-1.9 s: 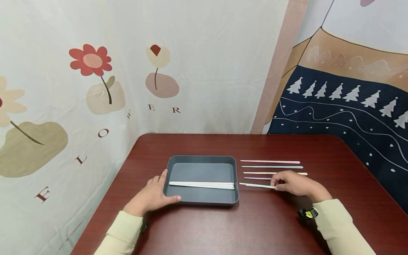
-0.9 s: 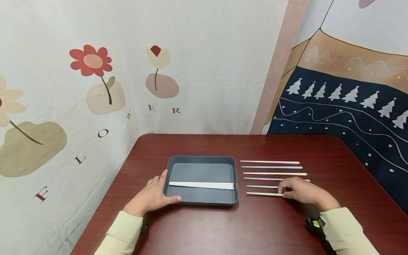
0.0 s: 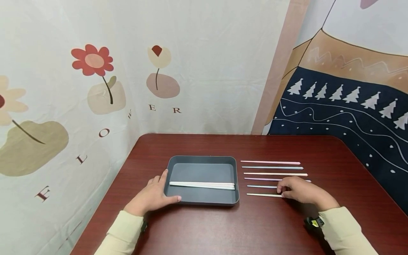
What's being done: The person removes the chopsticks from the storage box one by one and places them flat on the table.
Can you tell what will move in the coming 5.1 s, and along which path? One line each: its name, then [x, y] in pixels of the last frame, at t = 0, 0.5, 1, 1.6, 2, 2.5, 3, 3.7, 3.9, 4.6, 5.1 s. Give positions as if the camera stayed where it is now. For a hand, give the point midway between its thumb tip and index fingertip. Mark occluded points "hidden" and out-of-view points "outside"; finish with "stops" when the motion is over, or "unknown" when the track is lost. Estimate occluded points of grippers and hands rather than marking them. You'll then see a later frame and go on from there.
right hand: [275, 195] [263, 187] [244, 180] [220, 176] [206, 173] [200, 177] [196, 181] [194, 182] stops

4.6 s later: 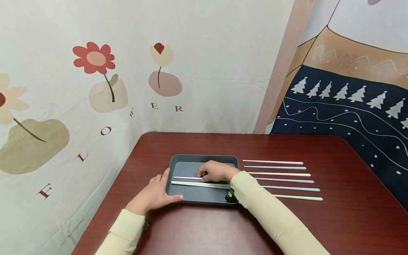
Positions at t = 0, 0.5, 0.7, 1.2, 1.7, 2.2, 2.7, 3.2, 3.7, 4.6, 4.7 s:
pink chopstick: [204, 178] [203, 178] [202, 177] [202, 175] [203, 173] [208, 172] [222, 172] [240, 170] [264, 176] [282, 193] [284, 196]
right hand: [195, 180] [195, 179] [194, 178] [194, 176] [196, 174] [202, 172] [216, 173] [235, 171] [258, 178] [276, 195] [278, 198]

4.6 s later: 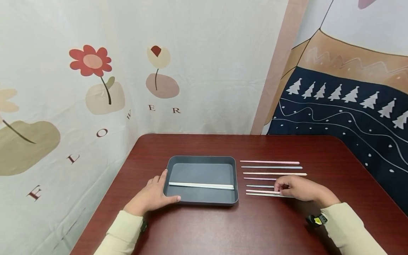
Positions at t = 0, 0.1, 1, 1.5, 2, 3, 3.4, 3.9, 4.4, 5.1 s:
pink chopstick: [279, 193] [281, 196] [283, 203] stops
right hand: [273, 194] [275, 198] [275, 204] [276, 203] [273, 199] [236, 180] [219, 176] [205, 176] [197, 178] [191, 181]

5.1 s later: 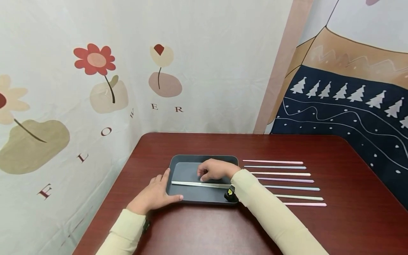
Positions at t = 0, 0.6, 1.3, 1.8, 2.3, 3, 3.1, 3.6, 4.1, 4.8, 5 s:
cream white chopstick: [204, 183] [204, 182] [204, 180] [203, 179] [202, 178] [202, 173] [202, 173] [212, 171] [234, 174] [263, 186] [274, 189]
right hand: [194, 180] [194, 181] [193, 181] [193, 181] [194, 179] [194, 174] [195, 174] [205, 172] [227, 176] [255, 187] [265, 191]

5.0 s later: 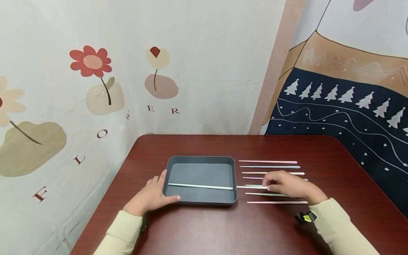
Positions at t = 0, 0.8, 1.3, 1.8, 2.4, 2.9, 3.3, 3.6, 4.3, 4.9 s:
cream white chopstick: [269, 188] [284, 208] stops
right hand: [261, 190] [275, 209] [274, 210] [274, 210] [256, 199] [226, 184] [206, 180] [196, 181] [186, 186] [187, 183]

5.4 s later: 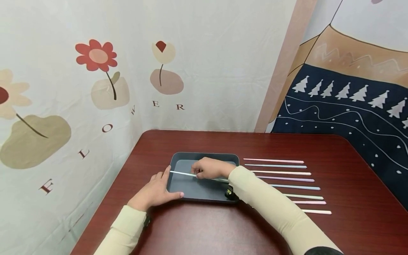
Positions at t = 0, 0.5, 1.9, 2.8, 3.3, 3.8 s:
pale green chopstick: [201, 176] [197, 172] [257, 179] [286, 207] [288, 216] [288, 217]
right hand: [189, 176] [187, 172] [248, 182] [276, 208] [277, 216] [277, 218]

